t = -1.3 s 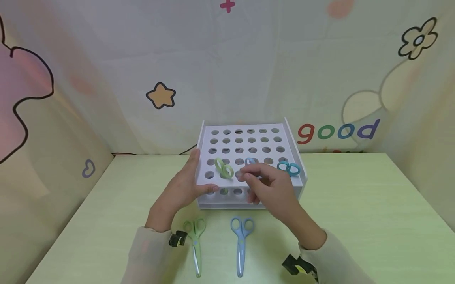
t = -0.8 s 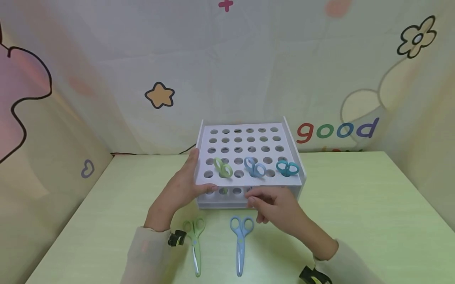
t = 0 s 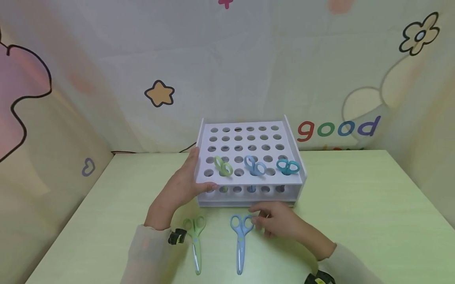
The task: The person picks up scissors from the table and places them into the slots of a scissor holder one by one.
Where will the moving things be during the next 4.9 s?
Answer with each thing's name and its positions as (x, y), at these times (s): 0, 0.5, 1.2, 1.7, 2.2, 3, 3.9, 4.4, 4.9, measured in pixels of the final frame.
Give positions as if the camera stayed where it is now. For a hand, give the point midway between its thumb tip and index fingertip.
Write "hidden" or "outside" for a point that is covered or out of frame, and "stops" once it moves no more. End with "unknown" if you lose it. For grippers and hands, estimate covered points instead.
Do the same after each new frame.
light blue scissors: (241, 239) (241, 239) (240, 242) (238, 242) (237, 233) (249, 220) (264, 203) (275, 184) (289, 153)
right hand: (252, 210) (248, 219) (248, 224) (251, 228) (248, 217) (252, 198) (268, 184) (282, 167) (300, 138)

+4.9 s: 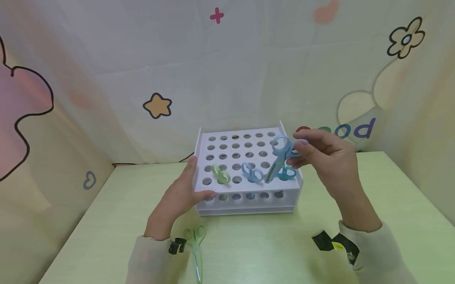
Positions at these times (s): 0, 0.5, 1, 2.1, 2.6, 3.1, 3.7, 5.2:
light blue scissors: (281, 157) (295, 143) (296, 143) (288, 151) (285, 153) (282, 156) stops
right hand: (293, 142) (310, 134) (307, 134) (297, 140) (293, 143) (290, 148) (288, 151) (290, 152)

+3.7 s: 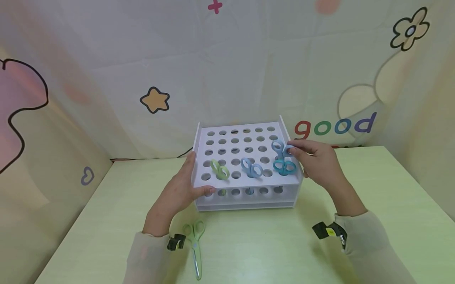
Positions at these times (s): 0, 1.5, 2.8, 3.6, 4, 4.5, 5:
left hand: (209, 167) (208, 166) (209, 166) (208, 167) (208, 166) (205, 169) (198, 187)
right hand: (288, 146) (290, 148) (289, 143) (280, 156) (281, 160) stops

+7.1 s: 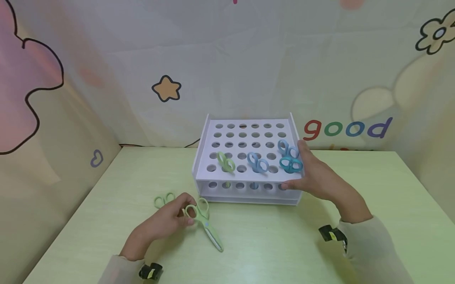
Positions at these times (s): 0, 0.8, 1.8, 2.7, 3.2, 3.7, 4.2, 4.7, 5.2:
light green scissors: (205, 222) (208, 210) (212, 196) (223, 173) (228, 153) (242, 138) (254, 137) (259, 140) (256, 147)
left hand: (200, 209) (204, 196) (209, 177) (217, 163) (220, 146) (233, 131) (246, 130) (254, 133) (250, 138)

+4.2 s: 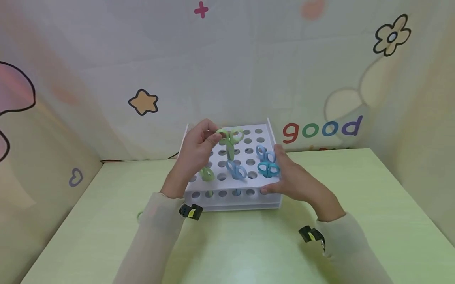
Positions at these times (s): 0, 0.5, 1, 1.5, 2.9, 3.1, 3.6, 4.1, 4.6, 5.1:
light green scissors: (230, 143) (236, 146) (235, 153) (235, 156) stops
left hand: (222, 137) (230, 139) (229, 144) (228, 149) (228, 154) (223, 149) (204, 149) (186, 156) (174, 176) (152, 193)

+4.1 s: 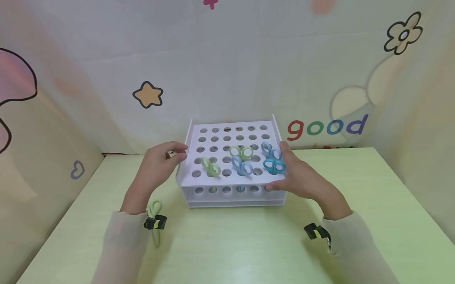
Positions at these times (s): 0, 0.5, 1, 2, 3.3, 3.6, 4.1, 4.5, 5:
left hand: (192, 151) (179, 171) (155, 187) (155, 208) (158, 206) (158, 206) (159, 207) (158, 204) (158, 195)

